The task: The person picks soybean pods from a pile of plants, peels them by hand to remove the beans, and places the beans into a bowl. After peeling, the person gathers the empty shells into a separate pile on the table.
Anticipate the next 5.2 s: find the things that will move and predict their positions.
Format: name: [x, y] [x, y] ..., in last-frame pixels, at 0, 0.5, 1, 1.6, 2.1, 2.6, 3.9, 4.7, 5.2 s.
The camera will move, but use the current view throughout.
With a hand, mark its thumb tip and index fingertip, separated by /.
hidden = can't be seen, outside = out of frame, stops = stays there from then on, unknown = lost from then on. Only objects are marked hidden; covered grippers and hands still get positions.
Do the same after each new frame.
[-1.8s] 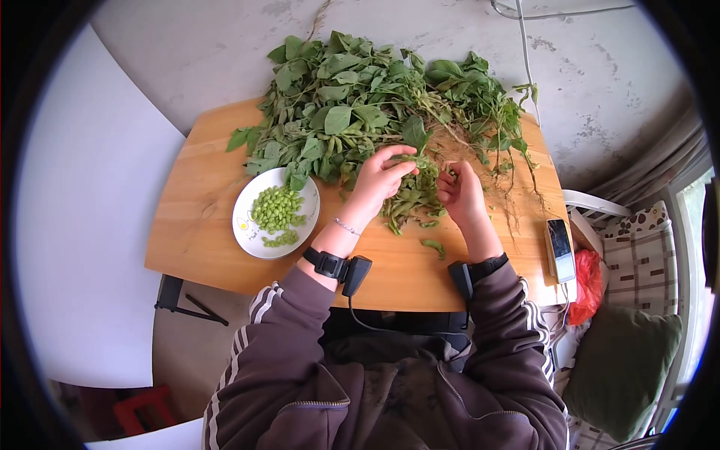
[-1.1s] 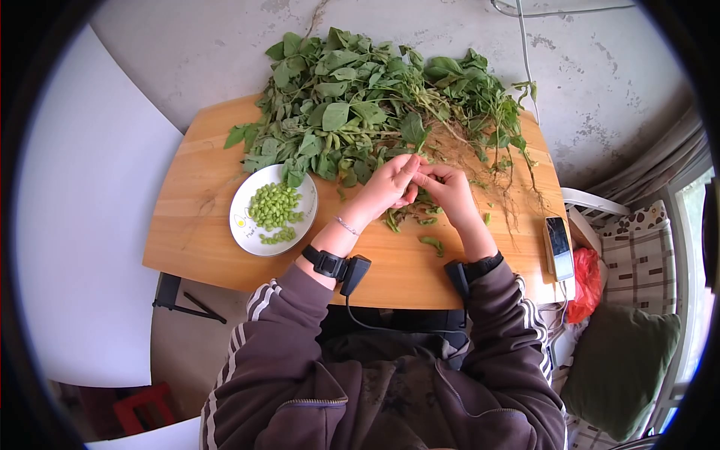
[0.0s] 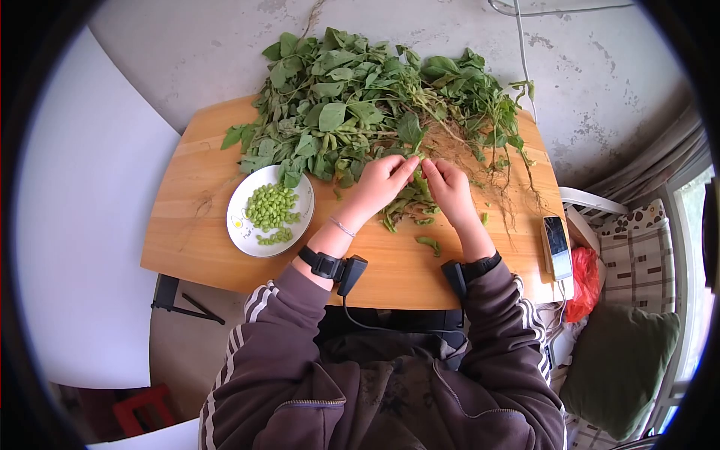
green soybean pod: [420, 162] [418, 166] [407, 154] hidden hidden [408, 151] [416, 165] [416, 152] [416, 161]
left hand: [417, 164]/[411, 173] [410, 159]/[401, 176] [406, 154]/[407, 172] [396, 150]/[401, 164] [393, 146]/[399, 157] [404, 152]/[408, 154] [411, 163]/[406, 177] [411, 160]/[414, 152] [411, 165]/[413, 161]
right hand: [423, 164]/[424, 178] [425, 165]/[423, 180] [436, 154]/[434, 167] [499, 367]/[549, 375] [424, 357]/[405, 361] [441, 145]/[432, 156] [423, 166]/[423, 182] [435, 155]/[424, 167] [422, 169]/[427, 162]

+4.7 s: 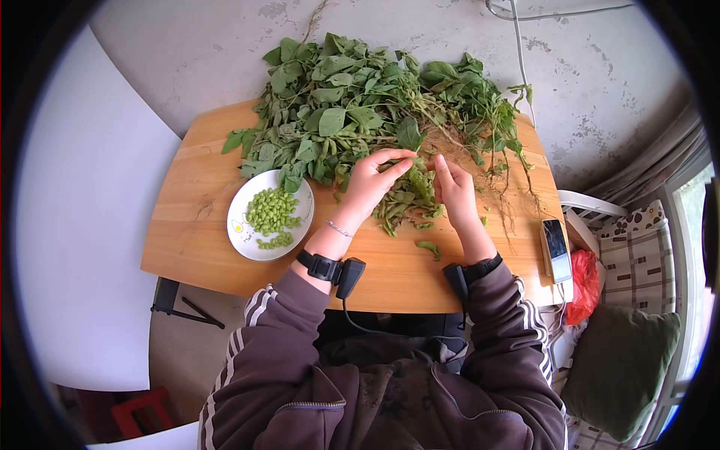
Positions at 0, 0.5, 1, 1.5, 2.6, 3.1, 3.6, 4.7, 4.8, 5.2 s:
green soybean pod: [415, 156] [415, 166] [409, 171] [409, 172] [413, 166] stops
left hand: [410, 165]/[413, 156] [410, 169]/[412, 165] [404, 171]/[399, 174] [405, 173]/[400, 172] [410, 175]/[408, 167] [405, 166]/[404, 158] [409, 169]/[409, 168] [414, 169]/[413, 162] stops
right hand: [434, 160]/[423, 171] [421, 173]/[426, 167] [413, 179]/[417, 169] [417, 173]/[417, 173] [425, 172]/[428, 165] [425, 165]/[417, 177] [423, 171]/[421, 176] [424, 169]/[422, 168] stops

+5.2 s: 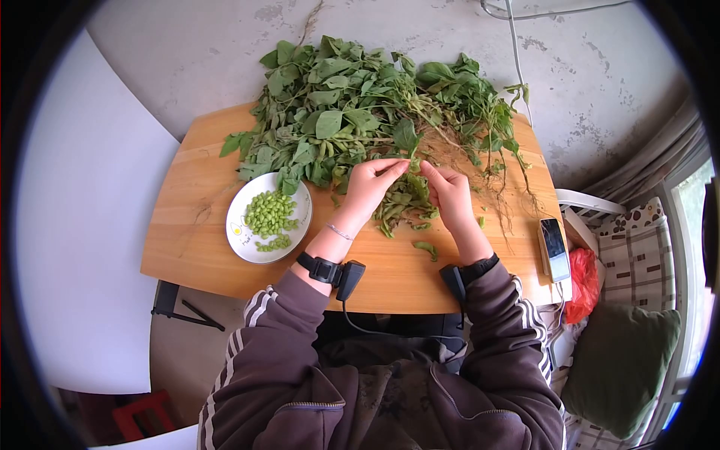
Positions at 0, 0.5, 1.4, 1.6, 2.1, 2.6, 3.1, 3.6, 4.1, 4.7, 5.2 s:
green soybean pod: hidden hidden hidden hidden [392, 187] [406, 174] [404, 170] [402, 170] [409, 172] [412, 172] [405, 162]
left hand: [407, 164]/[408, 161] [412, 172]/[413, 163] [401, 162]/[407, 159] [413, 171]/[413, 163] [386, 150]/[412, 167] [403, 162]/[413, 175] [411, 170]/[413, 171] [410, 169]/[408, 178] [402, 168]/[395, 182] [405, 168]/[407, 182] [395, 162]/[401, 160]
right hand: [424, 167]/[418, 174] [421, 169]/[418, 172] [423, 164]/[424, 165] [438, 157]/[423, 174] [424, 166]/[410, 171] [420, 172]/[423, 178] [418, 170]/[421, 179] [416, 172]/[415, 185] [413, 179]/[416, 186] [424, 166]/[423, 181] [424, 166]/[422, 183]

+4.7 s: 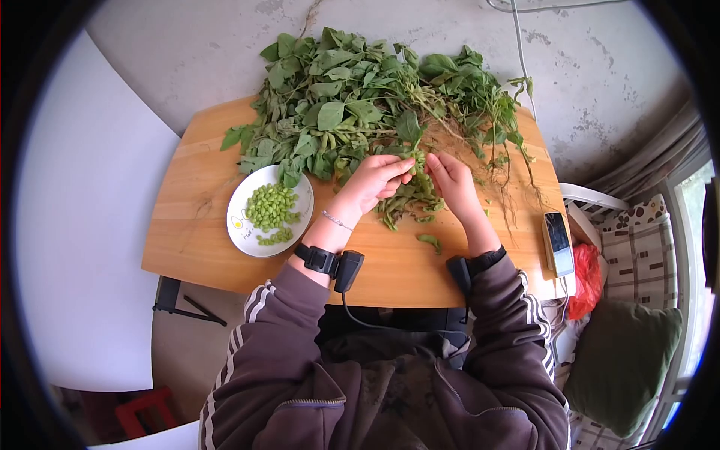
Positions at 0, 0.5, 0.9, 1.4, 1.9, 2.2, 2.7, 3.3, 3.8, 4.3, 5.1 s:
left hand: [408, 159]/[410, 174] [398, 153]/[405, 152] [416, 165]/[417, 156] [408, 162]/[409, 160] [410, 172]/[402, 170] [410, 169]/[398, 170] [413, 160]/[413, 154] [410, 169]/[407, 163] [409, 168]/[406, 163] [404, 158]/[405, 153] [409, 156]/[410, 153]
right hand: [428, 158]/[426, 172] [428, 158]/[426, 175] [427, 159]/[426, 162] [417, 170]/[421, 162] [412, 181]/[415, 171] [410, 182]/[415, 172] [419, 167]/[424, 161] [416, 169]/[418, 163] [417, 166]/[415, 169] [421, 163]/[420, 170] [418, 169]/[415, 173]

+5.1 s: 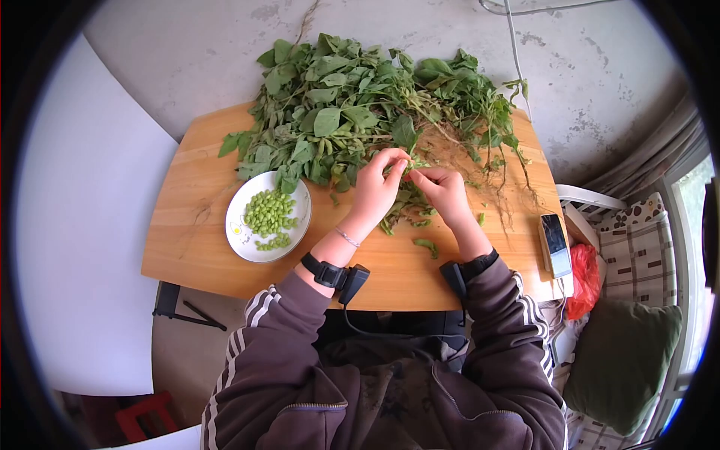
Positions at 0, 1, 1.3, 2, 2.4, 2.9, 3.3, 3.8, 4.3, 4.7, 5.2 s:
green soybean pod: hidden hidden [405, 176] [404, 174] [407, 174] [404, 174] [397, 163] [400, 166] [402, 166] [415, 166] [411, 165]
left hand: [405, 161]/[405, 158] [387, 152]/[392, 150] [406, 164]/[413, 166] [402, 163]/[410, 164] [404, 166]/[411, 165] [407, 163]/[410, 163] [408, 165]/[397, 151] [401, 158]/[398, 149] [400, 161]/[396, 152] [412, 174]/[410, 168] [411, 174]/[410, 169]
right hand: [414, 174]/[410, 178] [413, 169]/[410, 170] [415, 173]/[411, 181] [416, 170]/[422, 166] [419, 168]/[420, 173] [431, 162]/[429, 165] [441, 160]/[437, 167] [407, 177]/[406, 186] [408, 178]/[408, 180] [424, 163]/[423, 165] [417, 170]/[417, 158]

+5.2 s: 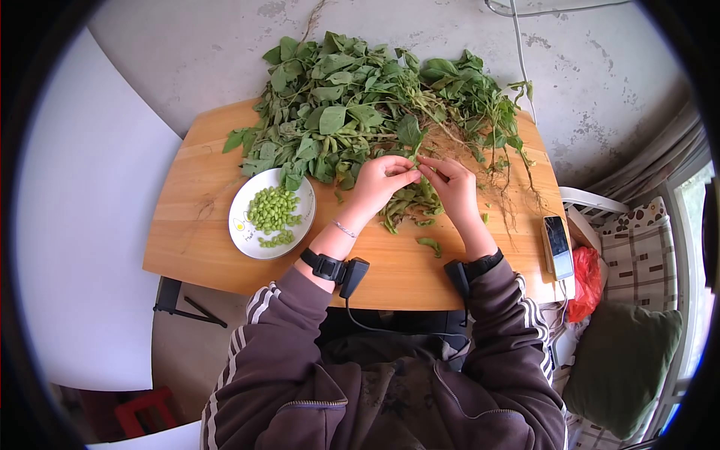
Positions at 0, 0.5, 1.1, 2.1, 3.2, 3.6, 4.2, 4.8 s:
left hand: [416, 172]/[415, 168] [417, 174]/[417, 166] [417, 174]/[414, 163] [409, 165]/[407, 163] [388, 148]/[403, 149] [394, 155]/[400, 146] [388, 144]/[401, 148] [409, 164]/[404, 158]
right hand: [422, 169]/[422, 157] [426, 166]/[424, 160] [427, 163]/[428, 159] [421, 169]/[424, 164] [439, 158]/[428, 168] [407, 181]/[411, 180] [418, 173]/[417, 172] [452, 151]/[430, 167]

